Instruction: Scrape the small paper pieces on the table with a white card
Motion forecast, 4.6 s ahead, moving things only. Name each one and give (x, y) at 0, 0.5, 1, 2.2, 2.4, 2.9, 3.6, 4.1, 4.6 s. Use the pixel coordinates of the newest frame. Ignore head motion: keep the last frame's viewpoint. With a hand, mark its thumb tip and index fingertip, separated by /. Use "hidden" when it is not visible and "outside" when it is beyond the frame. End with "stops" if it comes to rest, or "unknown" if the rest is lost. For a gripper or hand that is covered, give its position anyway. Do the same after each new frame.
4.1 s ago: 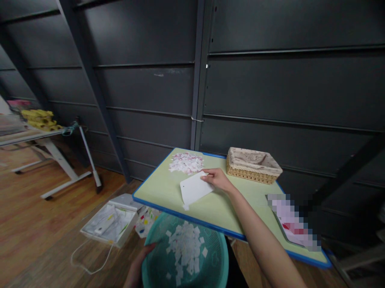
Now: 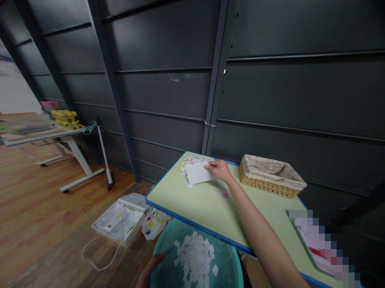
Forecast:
white card: (199, 173) (209, 192) (208, 206) (200, 170) (199, 172) (202, 181) (203, 195) (200, 191) (201, 172)
left hand: (161, 251)/(154, 246) (170, 253)/(169, 253) (173, 253)/(169, 249) (160, 240)/(164, 234) (161, 241)/(165, 235) (168, 254)/(166, 249) (170, 253)/(166, 245) (169, 254)/(167, 249) (169, 253)/(168, 250)
right hand: (205, 166)/(209, 173) (216, 185)/(220, 191) (215, 196)/(214, 197) (207, 168)/(205, 171) (205, 169)/(203, 172) (209, 175)/(216, 182) (209, 186)/(210, 188) (206, 182)/(207, 185) (207, 173)/(204, 173)

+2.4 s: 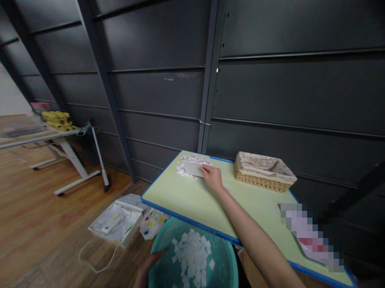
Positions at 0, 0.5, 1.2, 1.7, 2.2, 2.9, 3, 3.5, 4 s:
white card: (194, 170) (197, 179) (198, 192) (195, 188) (196, 170) stops
left hand: (157, 239)/(161, 233) (164, 250)/(163, 247) (166, 250)/(162, 242) (165, 251)/(164, 246) (165, 250)/(165, 247) (166, 251)/(167, 251) stops
right hand: (200, 167)/(198, 170) (204, 173)/(211, 179) (204, 183)/(205, 185) (201, 180)/(202, 183) (202, 171)/(199, 171) (202, 170)/(199, 172) (201, 170)/(199, 172) (204, 168)/(205, 176) (203, 169)/(203, 175)

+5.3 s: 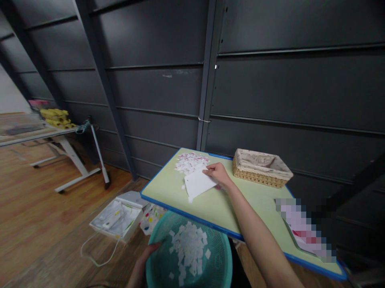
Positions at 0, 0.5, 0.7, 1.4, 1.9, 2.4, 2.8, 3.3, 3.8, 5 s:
white card: (199, 182) (196, 173) (198, 173) (201, 175) (198, 177) (190, 192) (201, 168) (200, 169) (201, 169) (210, 173)
right hand: (204, 172)/(210, 177) (202, 168)/(203, 171) (205, 166)/(205, 170) (206, 168)/(206, 170) (203, 169)/(207, 174) (196, 179)/(197, 182) (209, 162)/(207, 161) (207, 163)/(206, 163) (207, 163)/(206, 165) (215, 164)/(214, 167)

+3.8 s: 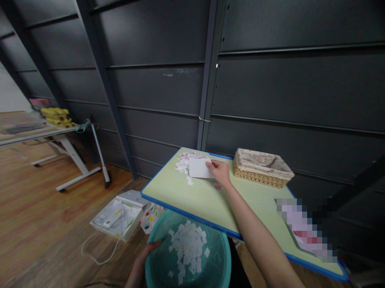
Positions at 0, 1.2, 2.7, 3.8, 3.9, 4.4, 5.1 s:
white card: (202, 168) (210, 172) (208, 176) (203, 180) (202, 181) (199, 186) (205, 171)
left hand: (164, 243)/(167, 243) (165, 242)/(166, 238) (163, 242)/(163, 236) (164, 242)/(165, 241) stops
right hand: (208, 162)/(206, 165) (216, 164)/(215, 166) (212, 167)/(215, 171) (207, 170)/(211, 175) (207, 170)/(210, 175) (202, 175)/(208, 179) (212, 163)/(210, 166)

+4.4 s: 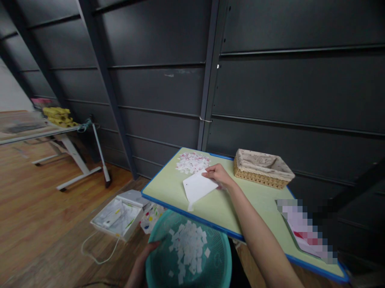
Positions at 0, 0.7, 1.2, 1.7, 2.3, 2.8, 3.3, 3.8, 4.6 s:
white card: (199, 186) (205, 172) (204, 171) (208, 170) (205, 172) (211, 171) (202, 174) (202, 176) (203, 180)
right hand: (203, 175)/(208, 179) (213, 163)/(211, 166) (211, 163)/(209, 166) (215, 162)/(214, 165) (212, 163)/(210, 166) (217, 162)/(215, 165) (208, 165)/(206, 166) (207, 166)/(206, 169) (206, 170)/(207, 173)

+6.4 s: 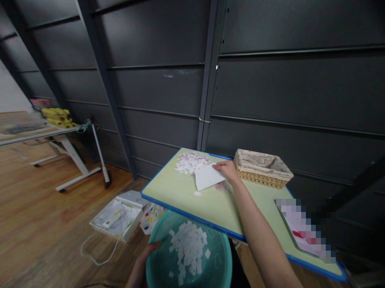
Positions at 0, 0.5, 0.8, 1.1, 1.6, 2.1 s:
white card: (209, 176) (198, 187) (195, 184) (212, 171) (203, 181) (195, 184)
right hand: (213, 167)/(212, 169) (200, 175)/(203, 180) (200, 171)/(200, 174) (219, 163)/(218, 164) (206, 171)/(206, 175) (199, 172)/(198, 174)

